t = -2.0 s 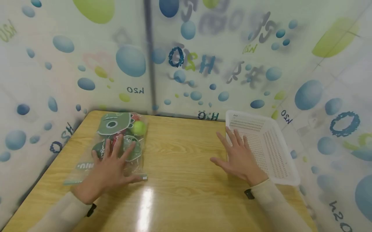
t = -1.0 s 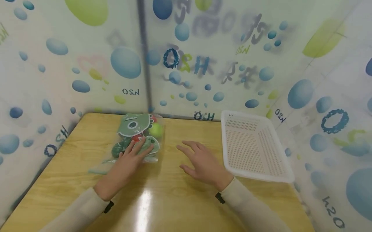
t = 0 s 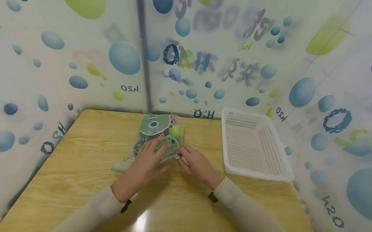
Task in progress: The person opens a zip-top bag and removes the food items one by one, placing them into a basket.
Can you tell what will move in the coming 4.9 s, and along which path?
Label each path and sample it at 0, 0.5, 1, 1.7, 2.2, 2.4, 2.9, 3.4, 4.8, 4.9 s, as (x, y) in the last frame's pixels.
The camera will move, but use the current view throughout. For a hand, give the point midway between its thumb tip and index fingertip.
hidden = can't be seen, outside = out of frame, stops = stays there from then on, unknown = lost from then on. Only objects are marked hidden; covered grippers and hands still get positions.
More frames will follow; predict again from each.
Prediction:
zip-top bag with green cartoon print: (157, 140) (157, 140) (156, 140) (155, 139) (156, 140) (156, 140) (158, 140) (159, 139) (166, 136) (166, 136)
left hand: (167, 157) (161, 156) (164, 160) (160, 158) (165, 159) (167, 160) (160, 161) (164, 160) (140, 164) (138, 164)
right hand: (172, 158) (170, 158) (166, 160) (170, 157) (169, 159) (170, 161) (177, 156) (171, 159) (192, 144) (193, 144)

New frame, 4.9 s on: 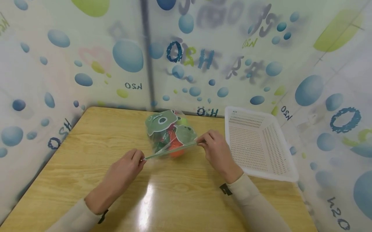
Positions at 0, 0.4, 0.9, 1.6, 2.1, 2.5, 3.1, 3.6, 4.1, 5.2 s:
zip-top bag with green cartoon print: (169, 135) (168, 135) (170, 134) (170, 135) (167, 136) (162, 136) (159, 138) (158, 138) (156, 138) (149, 137)
red tomato: (176, 150) (176, 150) (176, 150) (176, 150) (176, 150) (177, 148) (176, 148) (176, 151) (182, 151) (242, 120)
left hand: (141, 161) (144, 162) (168, 152) (173, 143) (167, 140) (163, 141) (163, 143) (162, 142) (159, 141) (151, 141)
right hand: (195, 143) (195, 143) (195, 147) (188, 153) (179, 154) (176, 147) (172, 149) (170, 151) (178, 152) (238, 122)

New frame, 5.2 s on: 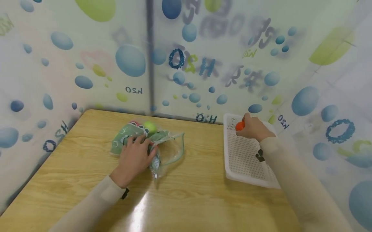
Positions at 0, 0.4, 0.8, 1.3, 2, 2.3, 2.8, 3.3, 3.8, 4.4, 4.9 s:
red tomato: (241, 127) (238, 136) (237, 139) stops
right hand: (237, 128) (236, 137) (233, 139) (229, 129) (195, 145) (174, 156) (157, 152) (150, 155) (150, 156) (149, 154) (155, 153)

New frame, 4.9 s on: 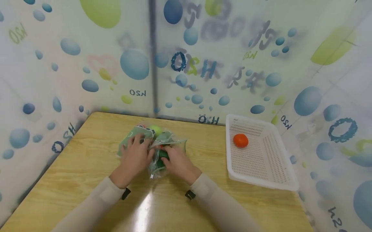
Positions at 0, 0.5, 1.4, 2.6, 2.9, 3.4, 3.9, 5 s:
green cucumber: (162, 154) (175, 154) (239, 139) (264, 158) (266, 162) stops
right hand: (158, 153) (181, 157) (250, 149) (267, 158) (264, 155) (225, 140) (176, 150) (152, 150)

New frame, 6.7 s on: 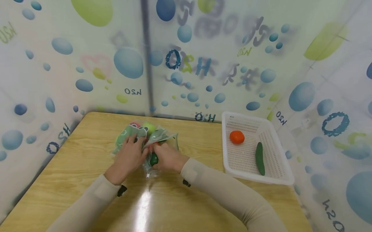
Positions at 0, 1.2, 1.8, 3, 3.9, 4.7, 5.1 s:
dark green lime: (154, 159) (165, 151) (187, 139) (230, 131) (231, 142) stops
right hand: (149, 159) (162, 153) (183, 140) (227, 134) (226, 138) (173, 154) (156, 146)

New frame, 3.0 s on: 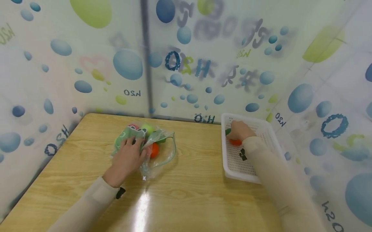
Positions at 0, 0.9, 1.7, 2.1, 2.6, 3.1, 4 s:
dark green lime: (230, 133) (231, 143) stops
right hand: (227, 136) (225, 139) (172, 156) (156, 148) (150, 148) (151, 150) (152, 153)

